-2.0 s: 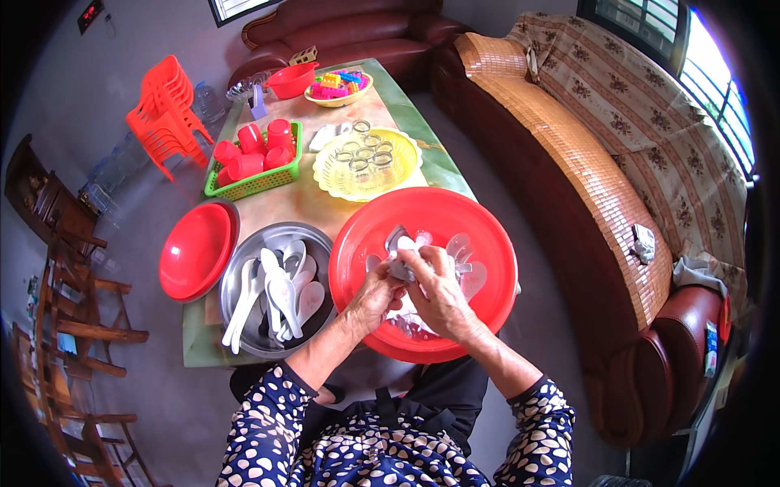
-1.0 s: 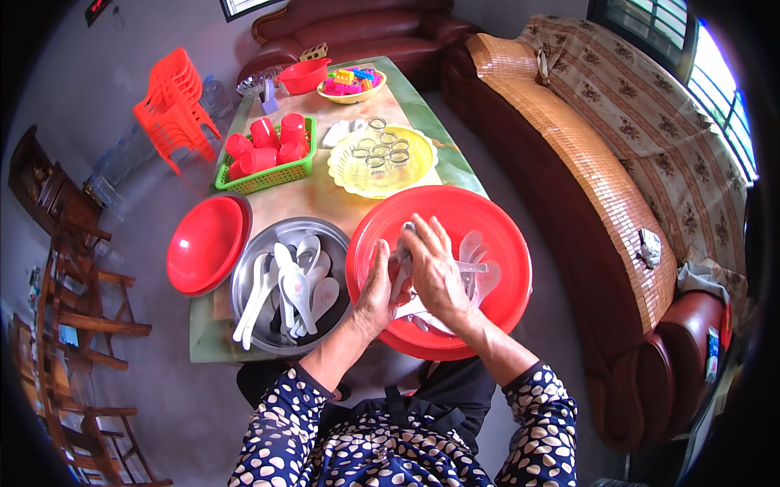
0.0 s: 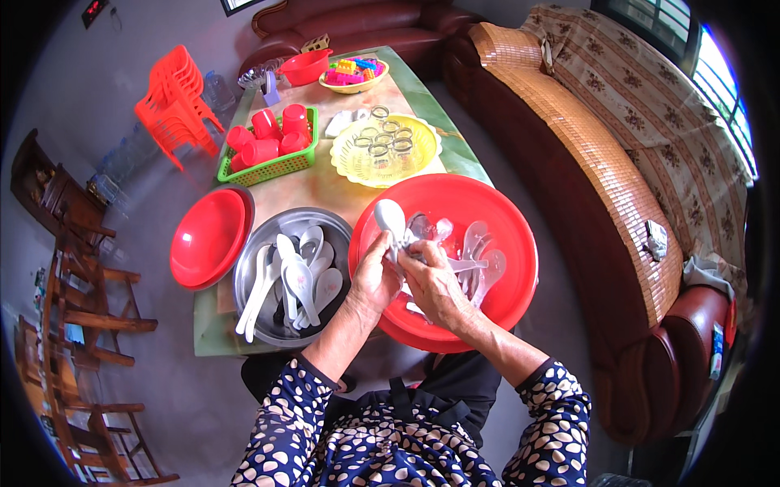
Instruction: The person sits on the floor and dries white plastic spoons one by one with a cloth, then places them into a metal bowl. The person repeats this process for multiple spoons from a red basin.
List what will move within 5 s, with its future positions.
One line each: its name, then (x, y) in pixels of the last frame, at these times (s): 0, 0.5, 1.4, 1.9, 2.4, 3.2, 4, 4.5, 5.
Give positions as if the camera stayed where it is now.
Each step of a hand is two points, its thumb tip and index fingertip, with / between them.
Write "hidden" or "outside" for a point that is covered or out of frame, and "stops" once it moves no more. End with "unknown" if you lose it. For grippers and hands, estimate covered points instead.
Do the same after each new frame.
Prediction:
small grey cloth: (411, 253) (439, 260) (422, 225) (410, 270) (414, 227) (422, 225) (404, 229) (404, 273) (411, 233)
white plastic spoon: (391, 228) (401, 235) (407, 248) (401, 239) (405, 255) (405, 247) (400, 254) (404, 242) (407, 263)
left hand: (385, 233)/(404, 229) (384, 230)/(405, 237) (394, 239)/(415, 241) (390, 236)/(417, 235) (392, 237)/(413, 242) (391, 233)/(413, 244) (386, 234)/(410, 234) (386, 232)/(411, 234) (394, 235)/(414, 246)
right hand: (411, 272)/(402, 258) (445, 261)/(439, 253) (420, 236)/(423, 219) (409, 277)/(411, 272) (417, 240)/(421, 230) (433, 229)/(443, 227) (410, 238)/(408, 222) (409, 288)/(409, 287) (420, 239)/(419, 227)

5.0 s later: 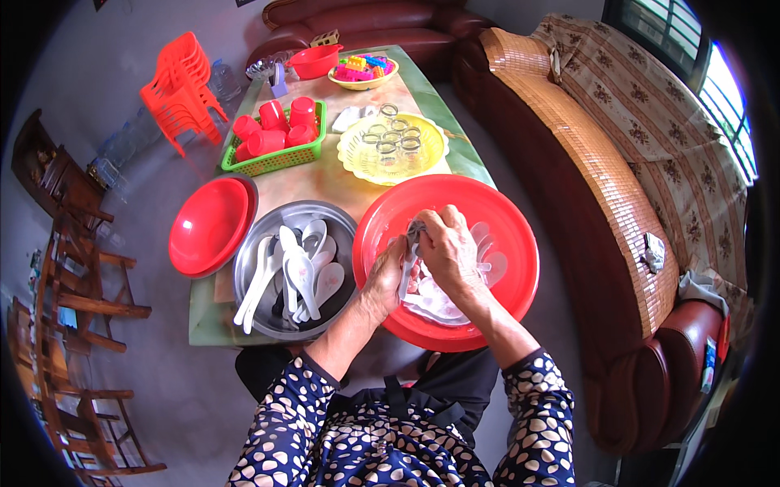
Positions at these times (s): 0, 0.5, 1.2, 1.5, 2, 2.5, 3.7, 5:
small grey cloth: (416, 231) (408, 289) (441, 304) (441, 304) (441, 304) (441, 304) (455, 289) (448, 225)
white plastic spoon: (408, 262) (407, 236) (442, 226) (486, 212) (458, 236) (339, 239) (277, 269) (278, 272)
left hand: (397, 233)/(417, 245) (404, 238)/(414, 241) (435, 251)/(441, 268) (441, 269)/(435, 248) (444, 272)/(434, 278) (334, 283)/(325, 295) (352, 279)/(342, 279) (412, 258)/(418, 254)
right hand: (424, 238)/(423, 226) (416, 297)/(412, 292) (453, 214)/(455, 220) (496, 198)/(496, 207) (468, 215)/(465, 227) (453, 240)/(449, 245) (466, 291)/(459, 282) (448, 229)/(454, 220)

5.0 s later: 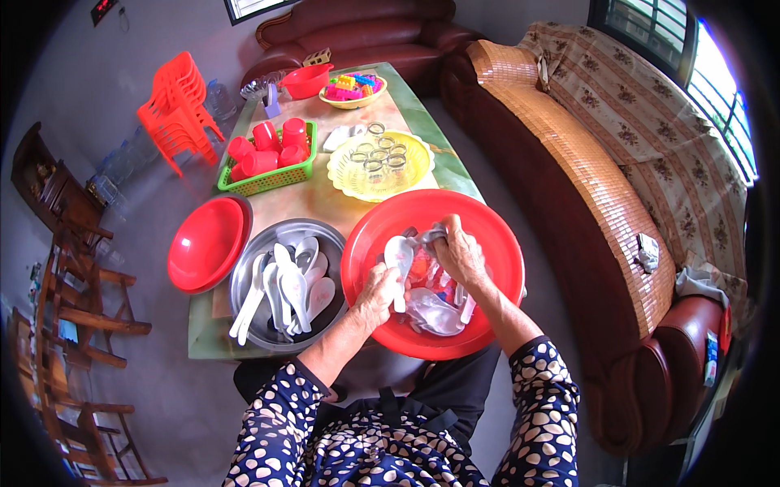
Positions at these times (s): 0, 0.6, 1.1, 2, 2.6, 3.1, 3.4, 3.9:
small grey cloth: (434, 237) (400, 242) (403, 257) (384, 259) (394, 254) (434, 263) (414, 251) (406, 291)
white plastic spoon: (399, 264) (391, 264) (399, 248) stops
left hand: (401, 271)/(407, 267) (373, 238)/(405, 262) (373, 235)/(408, 257) (411, 271)/(408, 256) (375, 239)/(409, 252) (393, 253)/(403, 250) (393, 253)/(407, 248) (387, 251)/(405, 248)
right hand: (436, 242)/(442, 233) (403, 251)/(401, 233) (402, 262)/(400, 250) (409, 259)/(403, 240) (414, 274)/(404, 244) (439, 269)/(429, 260) (412, 261)/(412, 241) (413, 305)/(406, 297)

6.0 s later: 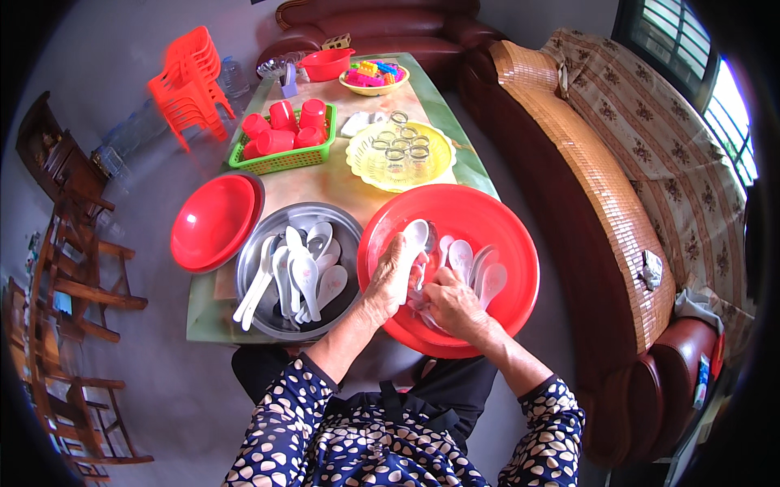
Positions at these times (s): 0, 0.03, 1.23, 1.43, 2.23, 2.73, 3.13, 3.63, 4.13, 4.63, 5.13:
small grey cloth: (420, 298) (421, 299) (448, 303) (448, 303) (443, 301) (459, 274) (476, 263) (439, 245) (428, 248) (427, 239) (440, 263)
white plastic spoon: (413, 243) (414, 245) (446, 248) (353, 243) (279, 276) stops
left hand: (399, 234)/(422, 240) (399, 234)/(423, 242) (426, 277)/(416, 286) (347, 276)/(339, 288) (285, 285)/(269, 305) (400, 295)/(402, 285) (426, 297)/(430, 289) (413, 264)/(414, 268) (427, 265)/(430, 274) (412, 240)/(420, 258) (412, 245)/(417, 244)
right hand: (428, 306)/(428, 291) (430, 304)/(431, 284) (462, 236)/(458, 239) (446, 250)/(443, 250) (442, 299)/(436, 284) (465, 282)/(463, 259) (481, 265)/(485, 249) (447, 243)/(456, 224) (433, 255)/(437, 246) (425, 249)/(426, 244) (439, 270)/(443, 253)

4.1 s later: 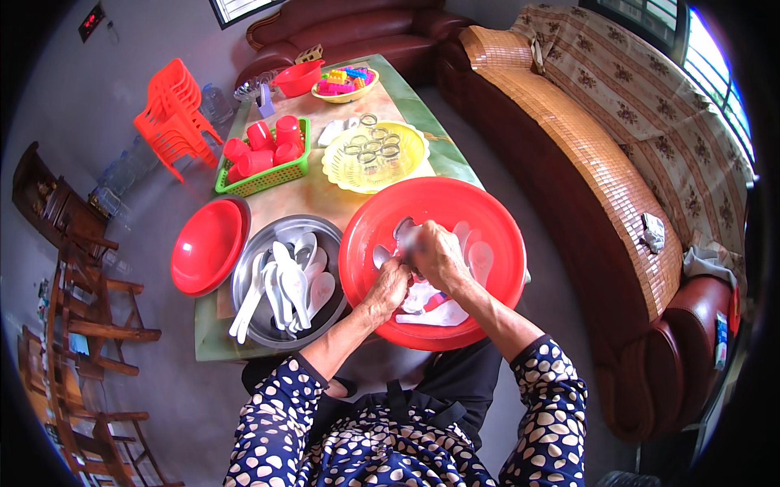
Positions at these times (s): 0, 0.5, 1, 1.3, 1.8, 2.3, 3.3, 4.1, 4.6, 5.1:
small grey cloth: (411, 243) (407, 235) (428, 257) (396, 243) (408, 221) (420, 219) (397, 254) (413, 233) (394, 246) (419, 297)
left hand: (412, 261)/(416, 269) (393, 237)/(404, 254) (394, 243)/(399, 241) (408, 255)/(408, 244) (402, 250)/(407, 241) (396, 250)/(405, 245) (397, 253)/(406, 237) (376, 232)/(403, 241) (370, 232)/(405, 235) (380, 228)/(414, 242)
right hand: (418, 250)/(421, 240) (409, 245)/(409, 240) (428, 264)/(430, 246) (410, 251)/(404, 226) (418, 223)/(420, 212) (423, 211)/(425, 218) (402, 261)/(395, 247) (414, 241)/(418, 222) (393, 257)/(393, 245) (431, 301)/(427, 276)

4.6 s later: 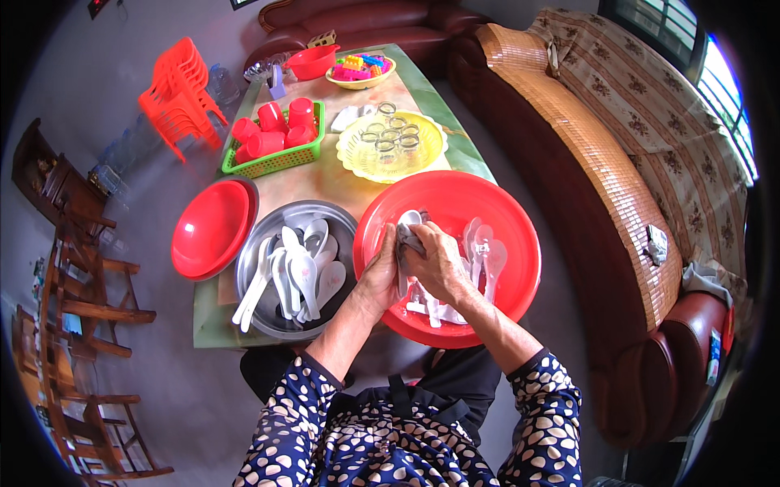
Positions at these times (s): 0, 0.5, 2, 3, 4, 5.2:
small grey cloth: (411, 239) (432, 292) (460, 301) (460, 301) (467, 238) (451, 255)
white plastic spoon: (406, 239) (418, 232) (441, 227) (275, 269) (279, 276) (279, 276)
left hand: (387, 222)/(421, 227) (397, 219)/(430, 236) (432, 258)/(424, 270) (274, 286)/(272, 298) (440, 263)/(435, 258) (433, 253)/(425, 248)
right hand: (409, 250)/(410, 238) (444, 297)/(441, 271) (445, 256)/(447, 275) (448, 268)/(450, 280) (470, 240)/(471, 229) (466, 250)/(465, 247)

